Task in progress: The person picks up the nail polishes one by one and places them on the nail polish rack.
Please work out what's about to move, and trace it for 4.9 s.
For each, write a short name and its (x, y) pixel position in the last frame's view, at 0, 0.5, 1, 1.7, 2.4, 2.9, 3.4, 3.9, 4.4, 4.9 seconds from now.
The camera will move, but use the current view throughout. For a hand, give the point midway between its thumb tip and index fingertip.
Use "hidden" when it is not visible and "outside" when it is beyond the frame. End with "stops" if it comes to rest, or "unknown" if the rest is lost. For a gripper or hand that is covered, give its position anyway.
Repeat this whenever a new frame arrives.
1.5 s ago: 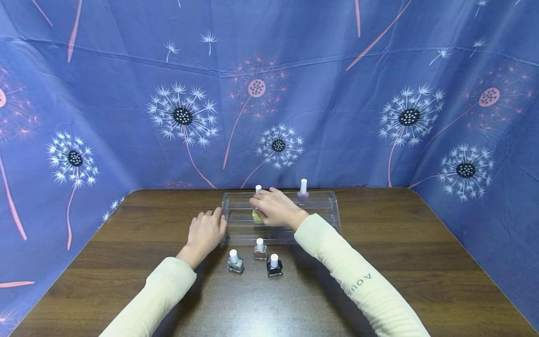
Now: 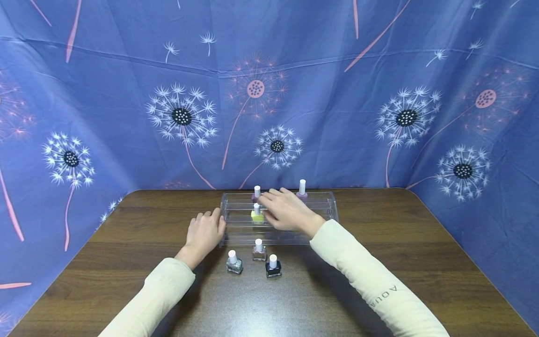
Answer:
right hand: (267, 210) (272, 220) (277, 232) (279, 244) (275, 254) (273, 262) (274, 264) stops

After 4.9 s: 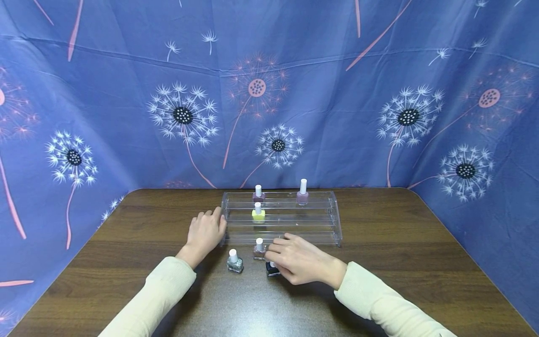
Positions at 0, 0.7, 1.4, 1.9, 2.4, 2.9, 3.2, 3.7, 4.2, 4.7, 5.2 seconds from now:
black nail polish bottle: (272, 267) (275, 263) (282, 251) (289, 238) (296, 225) (301, 216) stops
right hand: (277, 265) (280, 261) (288, 247) (297, 234) (304, 222) (309, 212) (309, 205) (311, 203) (308, 204) (309, 207) (309, 209)

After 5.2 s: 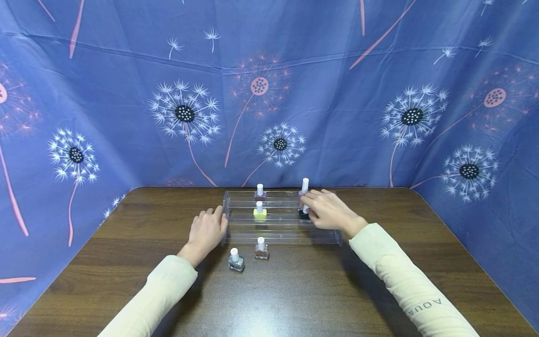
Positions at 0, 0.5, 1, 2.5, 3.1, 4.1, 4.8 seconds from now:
right hand: (311, 209) (311, 209) (309, 207) (293, 218) (283, 230) (267, 243) (264, 248)

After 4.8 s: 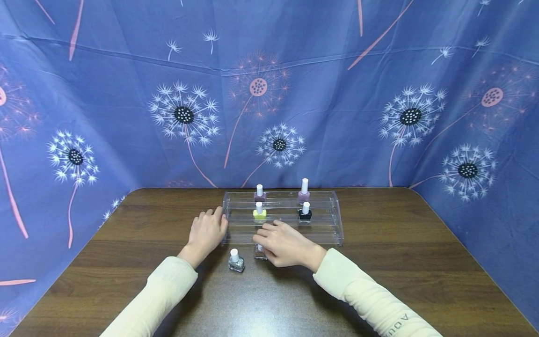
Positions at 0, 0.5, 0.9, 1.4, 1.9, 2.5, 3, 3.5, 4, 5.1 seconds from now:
brown nail polish bottle: (260, 251) (260, 251) (260, 251) (259, 249) (258, 244) (259, 237) (258, 230) (258, 227) (258, 228) (257, 231)
right hand: (263, 248) (264, 249) (264, 248) (263, 247) (263, 241) (264, 233) (262, 226) (263, 223) (263, 225) (260, 229)

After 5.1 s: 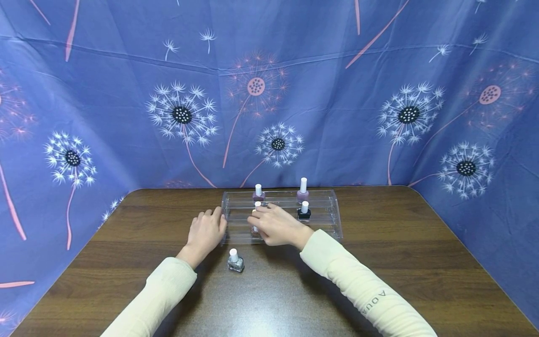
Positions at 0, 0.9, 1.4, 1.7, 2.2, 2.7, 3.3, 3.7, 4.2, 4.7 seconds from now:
right hand: (259, 228) (260, 228) (258, 225) (256, 227) (250, 236) (241, 249) (235, 257) stops

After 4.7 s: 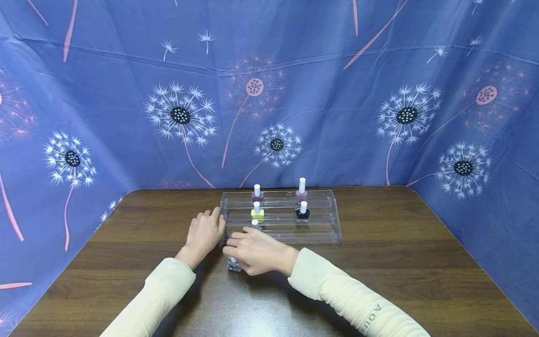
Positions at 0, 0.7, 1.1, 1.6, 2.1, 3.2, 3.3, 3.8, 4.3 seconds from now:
gray-blue nail polish bottle: (233, 263) (244, 257) (255, 253) (267, 247) (279, 239) (299, 226) (300, 226) (303, 229) (305, 232)
right hand: (236, 259) (248, 252) (260, 249) (272, 242) (285, 232) (307, 219) (308, 219) (311, 223) (313, 226)

